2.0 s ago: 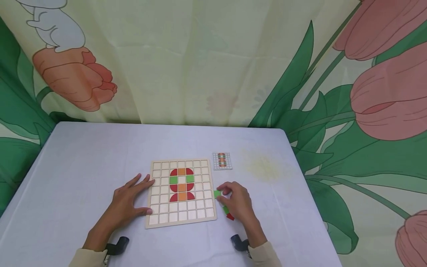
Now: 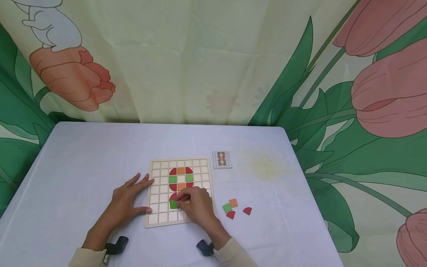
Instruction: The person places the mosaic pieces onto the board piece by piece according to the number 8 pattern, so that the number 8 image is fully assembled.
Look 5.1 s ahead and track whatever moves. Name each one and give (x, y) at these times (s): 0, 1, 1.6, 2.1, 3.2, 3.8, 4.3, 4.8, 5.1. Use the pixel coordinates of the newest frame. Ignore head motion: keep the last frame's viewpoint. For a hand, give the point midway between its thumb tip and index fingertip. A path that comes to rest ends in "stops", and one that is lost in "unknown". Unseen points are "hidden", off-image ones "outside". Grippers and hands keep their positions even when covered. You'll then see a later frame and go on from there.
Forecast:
green square tile: (227, 208) (227, 208) (227, 208) (227, 208) (227, 208) (225, 209) (222, 207) (204, 203) (193, 203)
right hand: (176, 203) (174, 204) (172, 207) (183, 202) (236, 204) (229, 209) (227, 209) (207, 203) (196, 202)

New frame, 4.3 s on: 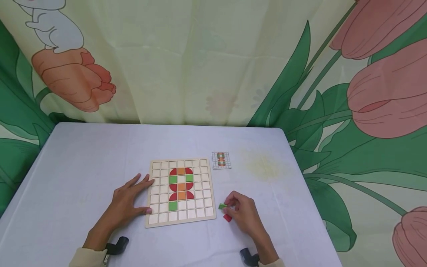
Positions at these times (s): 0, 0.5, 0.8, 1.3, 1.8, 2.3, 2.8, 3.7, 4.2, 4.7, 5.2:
green square tile: (222, 206) (204, 203) (193, 203) stops
red quarter-circle tile: (228, 218) (228, 218) (228, 218) (228, 218) (228, 218) hidden hidden (228, 216) (229, 216) (228, 211) (209, 208)
right hand: (227, 209) (207, 203) (196, 202) (194, 203) (193, 203) (197, 202) (221, 209) (229, 220) (229, 219) (224, 215) (212, 214)

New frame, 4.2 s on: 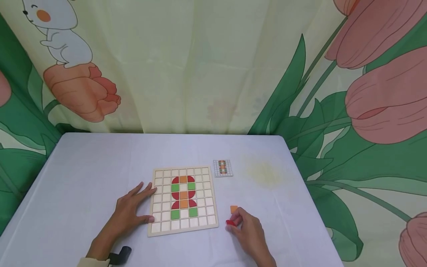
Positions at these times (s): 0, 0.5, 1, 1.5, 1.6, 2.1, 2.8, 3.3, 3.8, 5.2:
red quarter-circle tile: (230, 222) (230, 218) (211, 214) (203, 211) (203, 211) (203, 210) (194, 213) (187, 213) (181, 216) (175, 223)
right hand: (231, 226) (226, 222) (214, 220) (208, 215) (206, 214) (205, 212) (193, 214) (188, 214) (182, 218) (176, 225)

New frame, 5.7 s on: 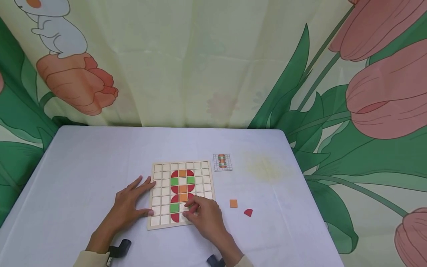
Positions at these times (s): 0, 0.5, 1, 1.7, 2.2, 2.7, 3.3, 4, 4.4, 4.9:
orange square tile: (234, 203) (233, 203) (233, 203) (223, 203) (197, 210) (188, 215) (184, 217) stops
right hand: (186, 211) (220, 203) (234, 206) (223, 205) (197, 211) (186, 217) (183, 219) (199, 209) (230, 206) (248, 213)

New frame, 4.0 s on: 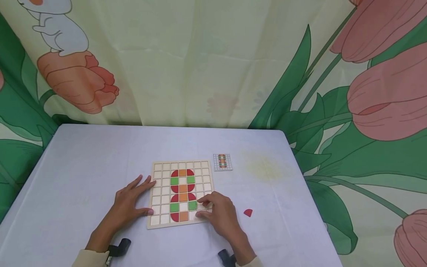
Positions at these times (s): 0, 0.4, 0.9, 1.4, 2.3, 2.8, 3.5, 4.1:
red quarter-circle tile: (248, 213) (248, 212) (248, 212) (248, 207) (224, 201) (222, 200) (207, 203) (194, 214)
right hand: (199, 208) (230, 206) (248, 213) (247, 210) (225, 204) (222, 202) (208, 203) (195, 212)

